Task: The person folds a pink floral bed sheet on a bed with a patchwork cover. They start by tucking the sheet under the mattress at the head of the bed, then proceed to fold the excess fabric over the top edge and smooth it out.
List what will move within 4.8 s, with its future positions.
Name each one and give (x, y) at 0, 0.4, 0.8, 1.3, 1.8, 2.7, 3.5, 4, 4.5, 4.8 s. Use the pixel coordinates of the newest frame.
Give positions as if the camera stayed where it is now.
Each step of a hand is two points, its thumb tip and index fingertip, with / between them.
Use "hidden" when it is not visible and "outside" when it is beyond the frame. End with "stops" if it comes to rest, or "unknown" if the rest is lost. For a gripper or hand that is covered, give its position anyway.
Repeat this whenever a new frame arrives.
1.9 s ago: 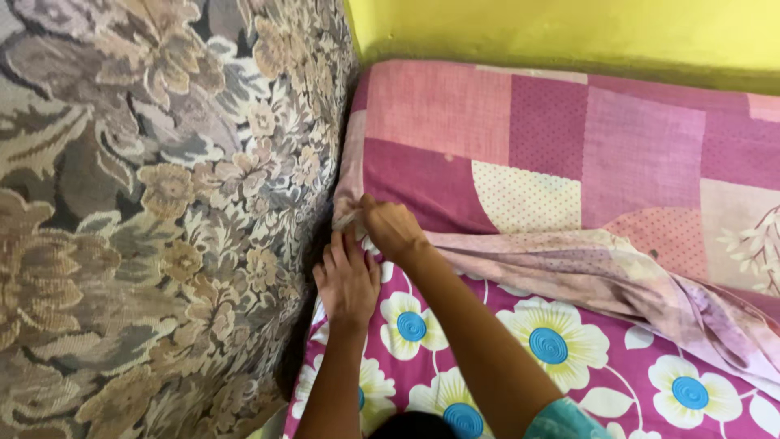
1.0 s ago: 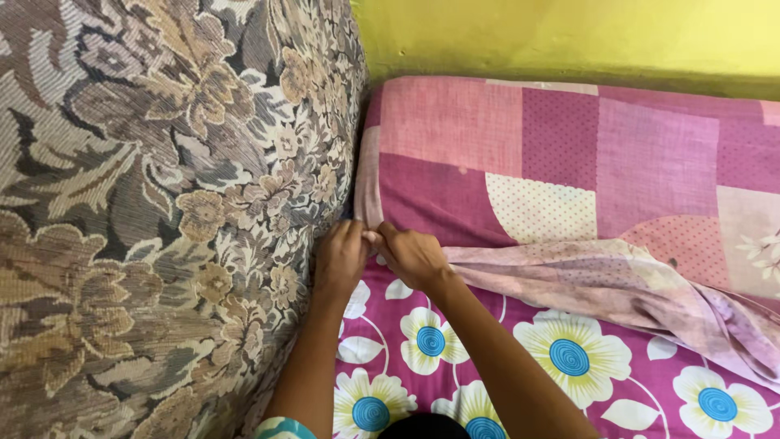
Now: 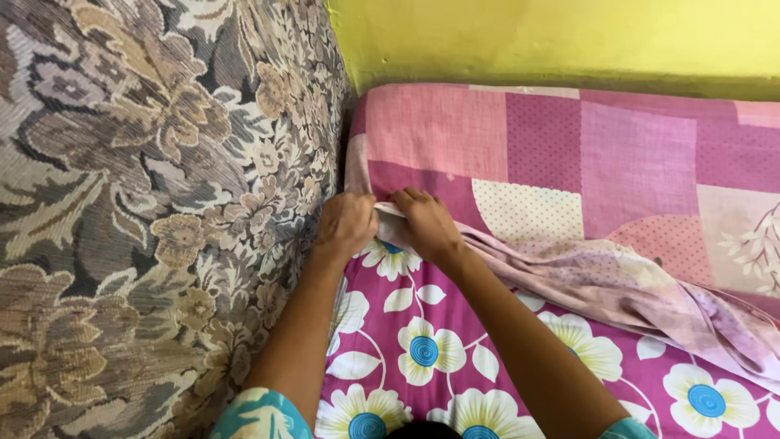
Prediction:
left hand: (369, 209)/(366, 213) (384, 202)/(379, 213) (384, 227)/(377, 210) (351, 203)/(361, 193) (390, 180)/(379, 192) (357, 191)/(360, 182) (389, 198)/(375, 182) (353, 172)/(354, 158) (376, 151)/(369, 155) (380, 164)/(368, 162)
right hand: (400, 219)/(394, 201) (405, 206)/(410, 193) (402, 215)/(400, 204) (398, 211)/(406, 201) (413, 196)/(424, 184) (406, 193)/(402, 178) (418, 199)/(410, 179) (421, 178)/(420, 166) (417, 170)/(428, 163) (391, 180)/(387, 138)

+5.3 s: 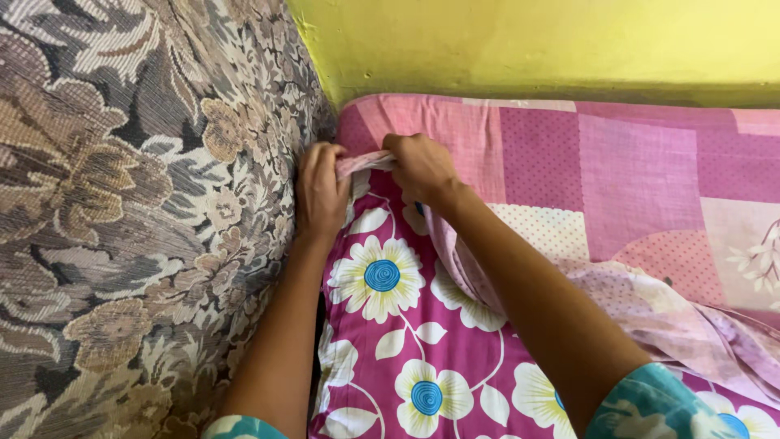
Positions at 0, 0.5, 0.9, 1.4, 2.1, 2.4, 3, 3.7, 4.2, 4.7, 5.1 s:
pink patchwork bed sheet: (576, 233) (578, 229) (577, 232) (583, 224) (589, 225) (587, 226) (584, 220) (579, 219) (582, 214) (580, 222) (580, 223)
left hand: (346, 166)/(344, 161) (367, 143)/(358, 156) (342, 150)/(342, 118) (357, 121)/(360, 116) (354, 140)/(351, 145) (352, 140)/(349, 146) (359, 125)/(350, 132) (336, 121)/(339, 115) (351, 99)/(346, 106) (352, 107)/(352, 105) (351, 98)/(352, 96)
right hand: (398, 160)/(387, 152) (396, 166)/(399, 148) (389, 161)/(399, 155) (394, 144)/(399, 134) (403, 145)/(389, 128) (399, 151)/(388, 134) (389, 121)/(399, 109) (392, 109)/(397, 93) (365, 103)/(374, 92) (389, 95)/(394, 94) (407, 94)/(402, 88)

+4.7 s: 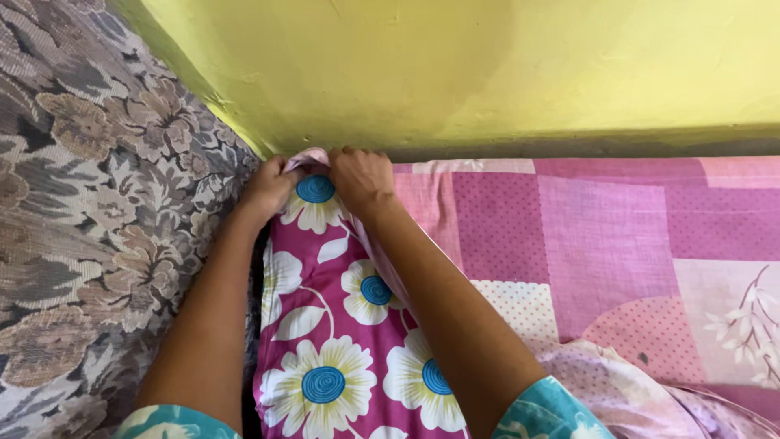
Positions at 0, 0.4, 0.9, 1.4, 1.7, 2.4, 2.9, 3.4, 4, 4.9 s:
pink patchwork bed sheet: (548, 296) (548, 296) (555, 300) (557, 299) (561, 303) (573, 300) stops
left hand: (299, 174)/(301, 170) (299, 163)/(301, 158) (297, 166)/(296, 164) (353, 167)/(359, 146) (418, 212)/(412, 183) (428, 260)/(403, 209) (425, 265)/(398, 213) (430, 261)/(403, 211) (433, 265)/(405, 213) (438, 269)/(406, 213)
right hand: (333, 168)/(339, 164) (352, 167)/(346, 159) (373, 199)/(363, 179) (398, 208)/(401, 180) (441, 229)/(456, 206) (450, 260)/(454, 220) (450, 264)/(448, 227) (448, 261)/(450, 221) (447, 292)/(450, 227) (467, 267)/(444, 232)

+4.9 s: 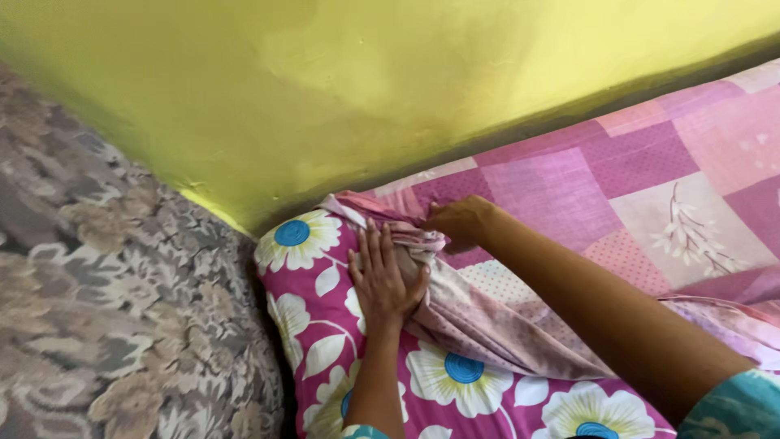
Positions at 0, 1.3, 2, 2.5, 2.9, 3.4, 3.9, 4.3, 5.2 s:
left hand: (427, 262)/(383, 223) (407, 274)/(371, 237) (375, 221)/(338, 225) (357, 222)/(340, 220) (360, 219)/(345, 221) (358, 224)/(348, 225) (347, 216)/(319, 204) (354, 217)/(319, 213) (356, 220)/(315, 209)
right hand: (451, 255)/(421, 232) (475, 203)/(471, 199) (434, 182)/(430, 178) (392, 198)/(392, 195) (346, 201)/(354, 196) (339, 212)/(346, 202) (370, 203)/(344, 186) (372, 186)/(380, 174) (358, 188)/(350, 188)

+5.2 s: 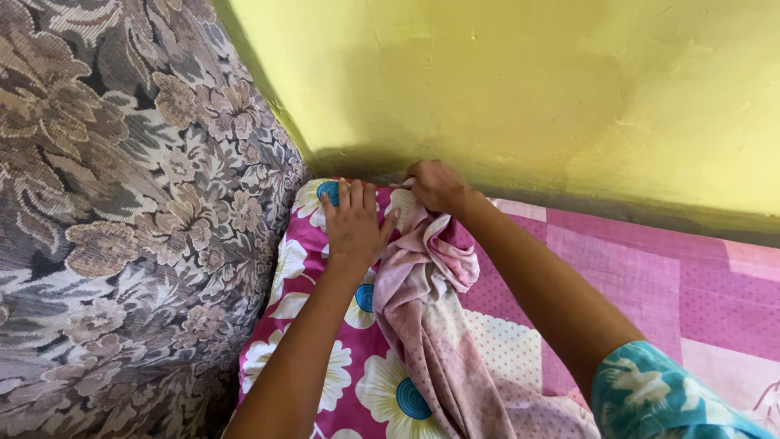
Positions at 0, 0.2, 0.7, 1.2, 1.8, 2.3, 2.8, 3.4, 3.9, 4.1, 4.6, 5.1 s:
pink patchwork bed sheet: (558, 332) (557, 332) (561, 336) (561, 335) (565, 339) (572, 344) (574, 346) (581, 347) stops
left hand: (395, 211)/(366, 183) (394, 212)/(366, 183) (395, 212)/(367, 183) (397, 213)/(367, 184) (408, 220)/(366, 181) (407, 222)/(387, 184) (425, 226)/(383, 187) (421, 224)/(402, 186) (419, 223)/(402, 190) (419, 224)/(402, 191) (419, 225)/(401, 192) (443, 225)/(426, 184)
right hand: (416, 184)/(410, 181) (412, 182)/(432, 179) (436, 188)/(438, 186) (434, 192)/(459, 190) (453, 191)/(459, 187) (470, 184)/(467, 193) (481, 205)/(472, 201) (498, 209)/(495, 204) (500, 193)/(526, 218) (517, 201)/(535, 220) (539, 209)/(544, 212) (543, 213)/(549, 198)

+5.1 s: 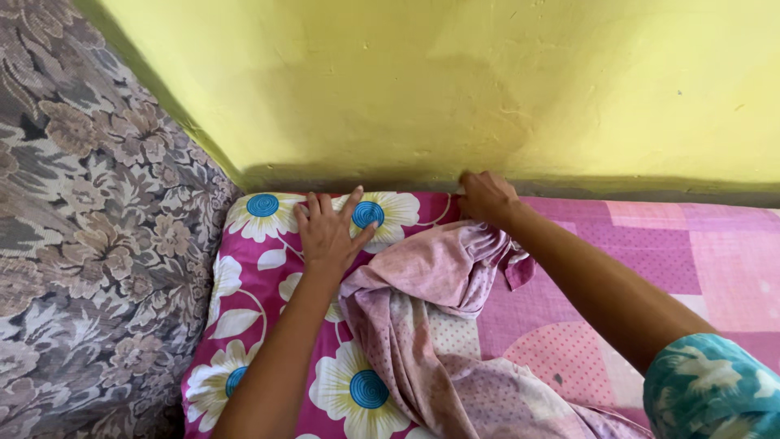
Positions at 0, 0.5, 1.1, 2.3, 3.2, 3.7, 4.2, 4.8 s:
pink patchwork bed sheet: (516, 313) (519, 312) (536, 317) (581, 341) (609, 347) (601, 346) (600, 350) (624, 359)
left hand: (375, 223)/(354, 187) (384, 214)/(357, 199) (408, 223)/(393, 194) (474, 232)/(456, 201) (507, 241)/(485, 198) (505, 247)/(482, 202) (508, 247)/(497, 204) (507, 247)/(494, 204)
right hand: (464, 200)/(467, 185) (481, 195)/(474, 181) (491, 210)/(501, 218) (501, 228)/(544, 217) (553, 213)/(546, 211) (563, 216)/(589, 215) (612, 234)/(613, 240) (602, 230)/(614, 232)

